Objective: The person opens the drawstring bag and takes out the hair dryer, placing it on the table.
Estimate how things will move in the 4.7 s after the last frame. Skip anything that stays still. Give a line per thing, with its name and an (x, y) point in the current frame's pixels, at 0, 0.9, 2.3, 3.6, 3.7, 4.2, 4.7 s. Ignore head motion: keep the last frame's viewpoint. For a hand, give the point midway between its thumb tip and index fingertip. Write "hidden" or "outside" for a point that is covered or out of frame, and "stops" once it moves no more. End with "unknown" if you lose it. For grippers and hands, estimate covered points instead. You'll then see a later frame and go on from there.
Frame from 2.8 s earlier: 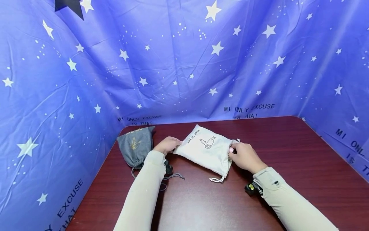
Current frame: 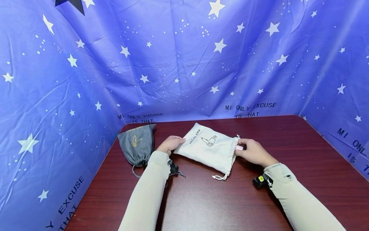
right hand: (240, 150) (243, 152) (252, 153) (264, 153) (265, 153) (260, 154) (257, 157)

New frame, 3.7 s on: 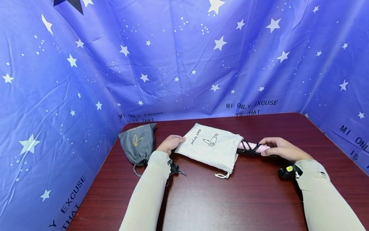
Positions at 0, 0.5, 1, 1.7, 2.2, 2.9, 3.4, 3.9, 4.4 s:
right hand: (266, 152) (262, 153) (259, 156) (260, 156) (261, 156) (263, 155) stops

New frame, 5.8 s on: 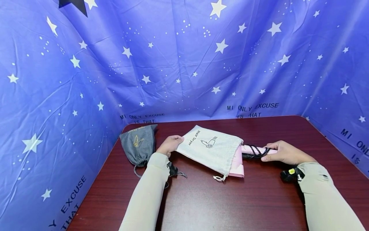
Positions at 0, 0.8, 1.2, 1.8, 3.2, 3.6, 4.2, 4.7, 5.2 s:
pink hair dryer with black cord: (244, 151) (244, 152) (244, 153) (243, 155) (250, 148) (254, 144) (258, 139) (262, 134) (271, 131)
right hand: (267, 157) (268, 158) (269, 159) (270, 160) (277, 155) (280, 152) (283, 149) (288, 148) (294, 144)

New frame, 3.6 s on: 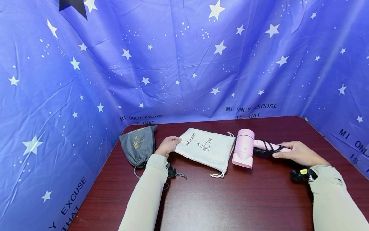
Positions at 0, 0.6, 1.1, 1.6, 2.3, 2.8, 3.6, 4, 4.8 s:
pink hair dryer with black cord: (253, 145) (257, 139) (261, 135) (270, 131) (287, 126) (289, 125) (293, 124) stops
right hand: (280, 153) (282, 149) (287, 148) (293, 145) (308, 141) (310, 141) (312, 140) (312, 140) (316, 139)

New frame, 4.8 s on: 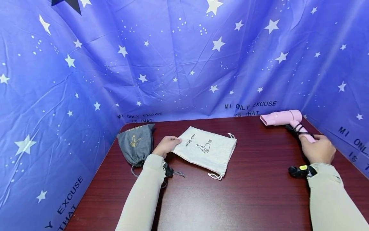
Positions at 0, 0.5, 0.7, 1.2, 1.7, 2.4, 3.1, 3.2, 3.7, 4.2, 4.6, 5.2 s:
white drawstring bag: (205, 149) (207, 149) (207, 149) (206, 149) (206, 149) (206, 149) (206, 149) (206, 149) (208, 149) (212, 149) (215, 150) (219, 150)
left hand: (187, 142) (187, 145) (184, 145) (185, 149) (196, 153) (200, 155) (201, 155) (201, 155) (203, 154) (206, 153) (210, 153) (214, 152)
right hand: (315, 137) (315, 139) (315, 139) (313, 138) (313, 133) (234, 141) (219, 160) (220, 161) (222, 161) (224, 162) (227, 162) (232, 163)

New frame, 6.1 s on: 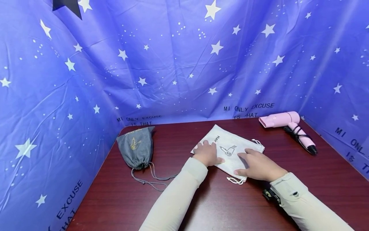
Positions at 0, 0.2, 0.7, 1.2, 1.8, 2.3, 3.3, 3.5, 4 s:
white drawstring bag: (229, 151) (231, 151) (236, 151) (239, 150) (241, 149) (247, 149) (254, 147) (254, 147) (258, 147)
left hand: (224, 154) (226, 153) (228, 156) (219, 164) (222, 164) (229, 161) (236, 161) (236, 159) (239, 159)
right hand: (242, 164) (243, 164) (248, 164) (251, 164) (253, 164) (259, 163) (266, 162) (267, 161) (270, 161)

